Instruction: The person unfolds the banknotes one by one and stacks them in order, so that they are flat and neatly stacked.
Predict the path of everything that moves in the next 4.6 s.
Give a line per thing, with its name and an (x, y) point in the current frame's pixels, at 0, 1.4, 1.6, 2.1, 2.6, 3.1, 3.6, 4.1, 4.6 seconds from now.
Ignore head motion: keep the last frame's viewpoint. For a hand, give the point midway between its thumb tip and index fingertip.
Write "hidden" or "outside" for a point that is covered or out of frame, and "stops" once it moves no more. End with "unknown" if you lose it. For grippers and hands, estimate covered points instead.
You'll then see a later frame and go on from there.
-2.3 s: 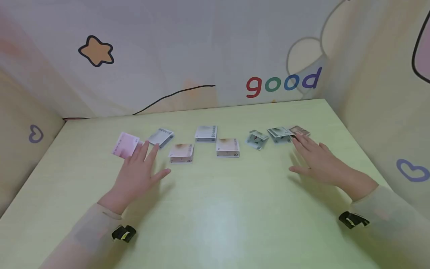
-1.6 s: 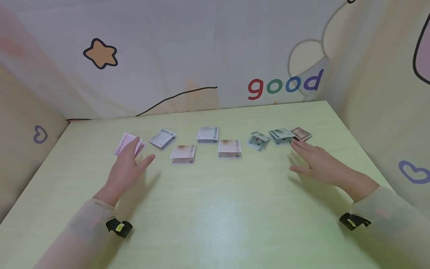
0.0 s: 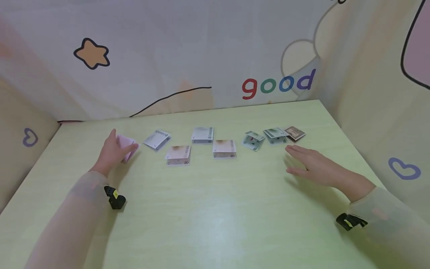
pink 100 banknote: (128, 146) (122, 151) (122, 153) (124, 156) (124, 158) (140, 162) (163, 166) (192, 172) (216, 173)
left hand: (134, 136) (120, 136) (118, 140) (116, 142) (114, 142) (132, 144) (154, 146) (184, 150) (208, 152)

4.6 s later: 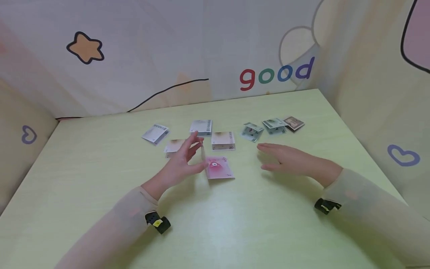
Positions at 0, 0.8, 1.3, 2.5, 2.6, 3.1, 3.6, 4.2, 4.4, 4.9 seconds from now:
pink 100 banknote: (215, 166) (233, 173) (236, 176) stops
left hand: (206, 146) (227, 152) (227, 165) (236, 204) (236, 205) unknown
right hand: (258, 156) (240, 180) (247, 183) (238, 179) (239, 178) (239, 179) (239, 179) (252, 181) stops

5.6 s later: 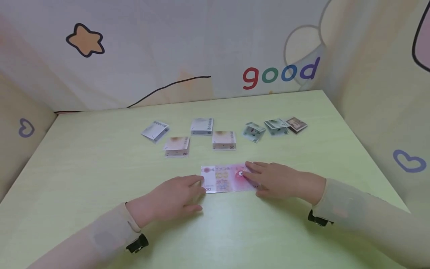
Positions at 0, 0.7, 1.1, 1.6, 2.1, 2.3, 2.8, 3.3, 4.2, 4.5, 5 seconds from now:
green 50 banknote: (155, 132) (155, 132) (155, 132) (157, 131) (156, 131) (153, 132) (140, 134) (126, 129) (162, 141) (179, 146) (196, 151)
left hand: (205, 194) (162, 143) (159, 138) (160, 137) (156, 133) (150, 130) (130, 122) (110, 120) (144, 127) (162, 133) (176, 140)
right hand: (249, 181) (247, 178) (247, 178) (248, 178) (249, 177) (251, 177) (252, 175) (251, 173) unknown

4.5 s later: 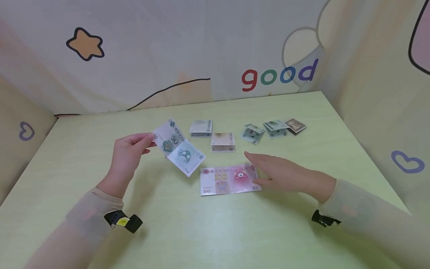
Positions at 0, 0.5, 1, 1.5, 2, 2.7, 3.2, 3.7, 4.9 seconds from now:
green 50 banknote: (178, 148) (195, 153) (211, 157) (220, 159) (221, 159) (220, 165) (220, 165) (222, 165) (227, 175)
left hand: (161, 135) (175, 142) (191, 148) (201, 154) (202, 155) (203, 165) (210, 171) (208, 170) (214, 178)
right hand: (249, 165) (249, 163) (242, 164) (236, 167) (236, 166) (237, 167) (237, 166) (238, 164) (241, 174)

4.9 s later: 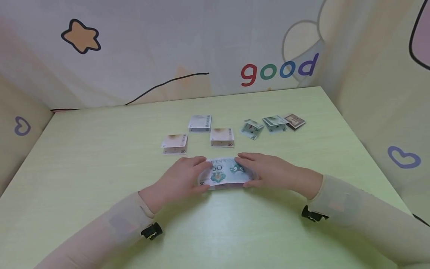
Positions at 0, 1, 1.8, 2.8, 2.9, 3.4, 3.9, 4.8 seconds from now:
left hand: (214, 174) (213, 179) (222, 186) (225, 193) (221, 191) (219, 192) (222, 191) (218, 191)
right hand: (240, 170) (241, 175) (242, 174) (241, 185) (242, 185) (244, 181) (251, 178) (250, 184)

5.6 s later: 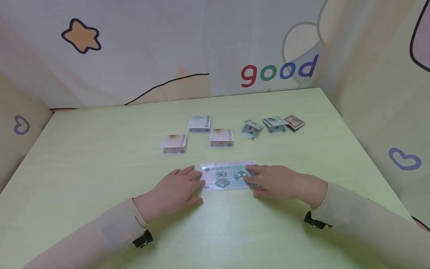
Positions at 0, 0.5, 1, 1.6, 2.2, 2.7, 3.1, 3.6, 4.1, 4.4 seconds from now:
left hand: (206, 188) (206, 186) (205, 171) (196, 129) (193, 127) (194, 128) (195, 129) (195, 127) (189, 118) (186, 114)

